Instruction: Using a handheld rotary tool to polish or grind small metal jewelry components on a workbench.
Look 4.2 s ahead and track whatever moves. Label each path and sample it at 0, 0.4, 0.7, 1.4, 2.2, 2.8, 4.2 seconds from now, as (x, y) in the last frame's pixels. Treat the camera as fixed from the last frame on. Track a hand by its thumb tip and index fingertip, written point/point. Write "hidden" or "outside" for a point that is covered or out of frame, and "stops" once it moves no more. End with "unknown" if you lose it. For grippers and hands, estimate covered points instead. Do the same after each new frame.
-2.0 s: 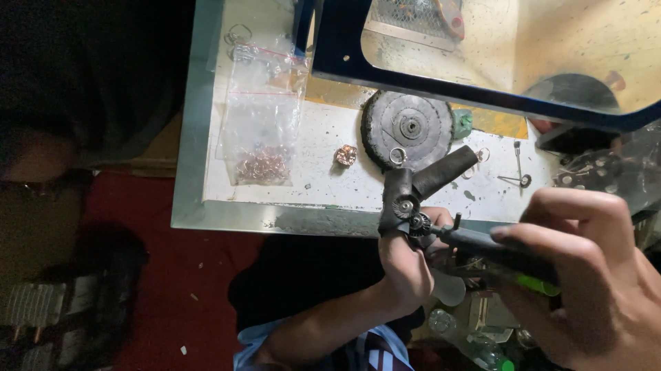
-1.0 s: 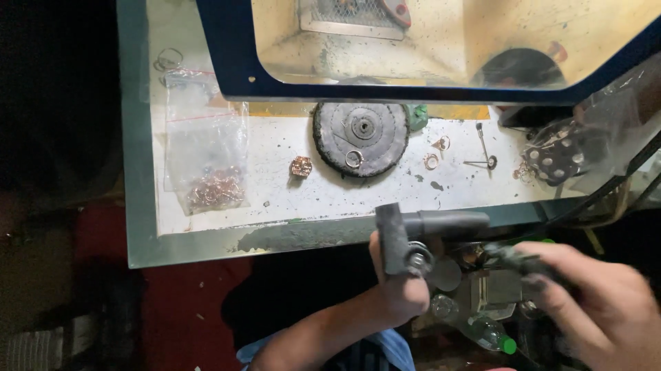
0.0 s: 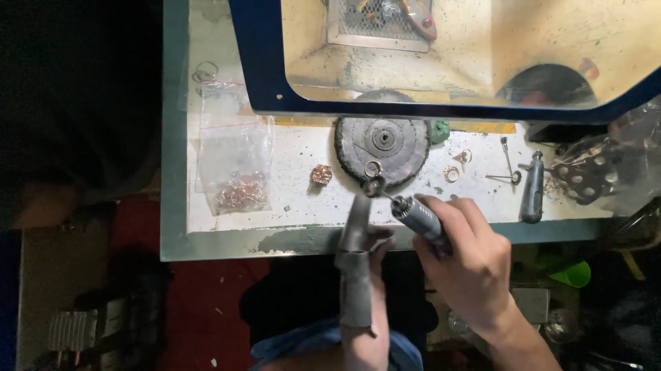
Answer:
grey rotary tool handpiece: (420, 220) (366, 151) (395, 165) (419, 160) (416, 163) (482, 178) (426, 200)
small metal ring: (373, 169) (380, 169) (385, 170) (397, 170) hidden hidden hidden
left hand: (396, 325)/(401, 299) (349, 259)/(351, 255) (359, 246)/(355, 237) (368, 198)/(368, 175) (357, 189)/(373, 195) (358, 180)/(370, 208) (343, 181)/(353, 203)
right hand: (428, 228)/(424, 198) (369, 168)/(386, 151) (402, 181)/(405, 157) (406, 175)/(414, 161) (400, 180)/(410, 160) (477, 184)/(491, 161) (419, 216)/(426, 179)

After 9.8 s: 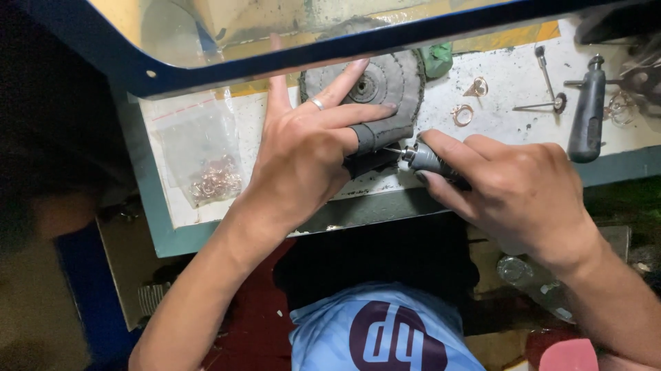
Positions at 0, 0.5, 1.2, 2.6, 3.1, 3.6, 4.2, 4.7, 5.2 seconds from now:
grey rotary tool handpiece: (428, 159) (426, 156) (427, 157) (493, 159) (518, 139) (491, 108) (413, 132) (433, 129) (503, 115)
left hand: (322, 159)/(321, 181) (322, 155)/(320, 176) (325, 150)/(332, 184) (315, 201)/(300, 151) (311, 221)/(278, 214) (323, 242)/(323, 263) (342, 158)/(352, 152) (299, 173)/(341, 191) (321, 156)/(327, 196)
right hand: (428, 177)/(428, 136) (427, 179)/(426, 133) (426, 179)/(426, 135) (481, 163)/(488, 133) (500, 151)/(531, 116) (472, 121)/(496, 82) (398, 148)/(403, 107) (403, 148)/(431, 107) (492, 123)/(517, 90)

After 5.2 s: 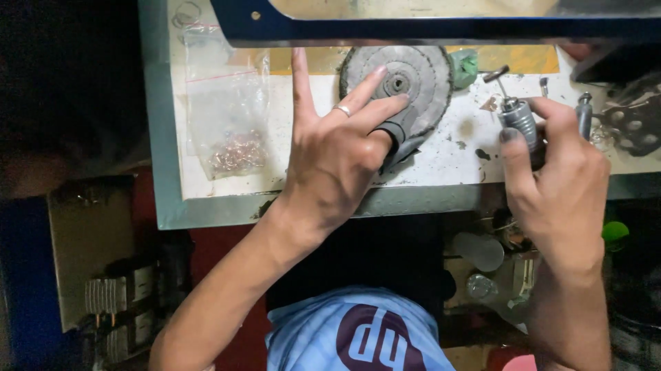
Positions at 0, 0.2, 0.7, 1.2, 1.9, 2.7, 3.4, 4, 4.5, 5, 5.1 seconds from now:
grey rotary tool handpiece: (522, 126) (505, 115) (497, 110) (474, 160) (435, 157) stops
left hand: (387, 128)/(367, 176) (379, 123)/(361, 177) (385, 117)/(366, 176) (365, 112)/(365, 157) (371, 115)/(369, 152) (361, 117)/(365, 156) (372, 110)/(373, 151) (387, 108)/(381, 143) (385, 109)/(383, 142) (376, 108)/(377, 146) (384, 109)/(380, 145)
right hand: (514, 131)/(533, 106) (503, 120)/(511, 94) (489, 117)/(509, 82) (458, 167)/(467, 133) (429, 166)/(439, 137) (432, 168)/(437, 137) (430, 166)/(436, 136) (429, 169)/(438, 137) (433, 168)/(437, 132) (432, 172)/(436, 136) (433, 169)/(439, 137)

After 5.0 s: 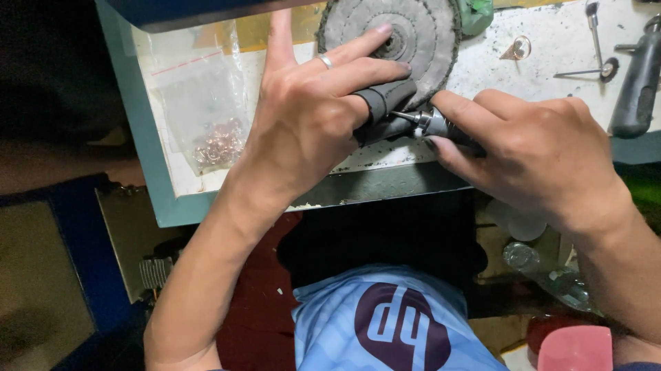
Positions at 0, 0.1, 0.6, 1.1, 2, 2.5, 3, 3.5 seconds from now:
grey rotary tool handpiece: (439, 126) (439, 125) (439, 126) (441, 121) (438, 124) (439, 121) (439, 123) (514, 138)
left hand: (358, 77)/(363, 122) (367, 77)/(366, 121) (361, 80)/(366, 124) (373, 80)/(373, 115) (354, 88)/(353, 133) (342, 88)/(353, 134) (347, 85)/(352, 136) (335, 108)/(340, 152)
right hand: (442, 143)/(444, 99) (442, 140)/(448, 101) (442, 144)/(445, 99) (442, 137)/(445, 94) (438, 141)/(446, 97) (441, 135)/(443, 96) (441, 137)/(445, 95) (501, 144)/(512, 108)

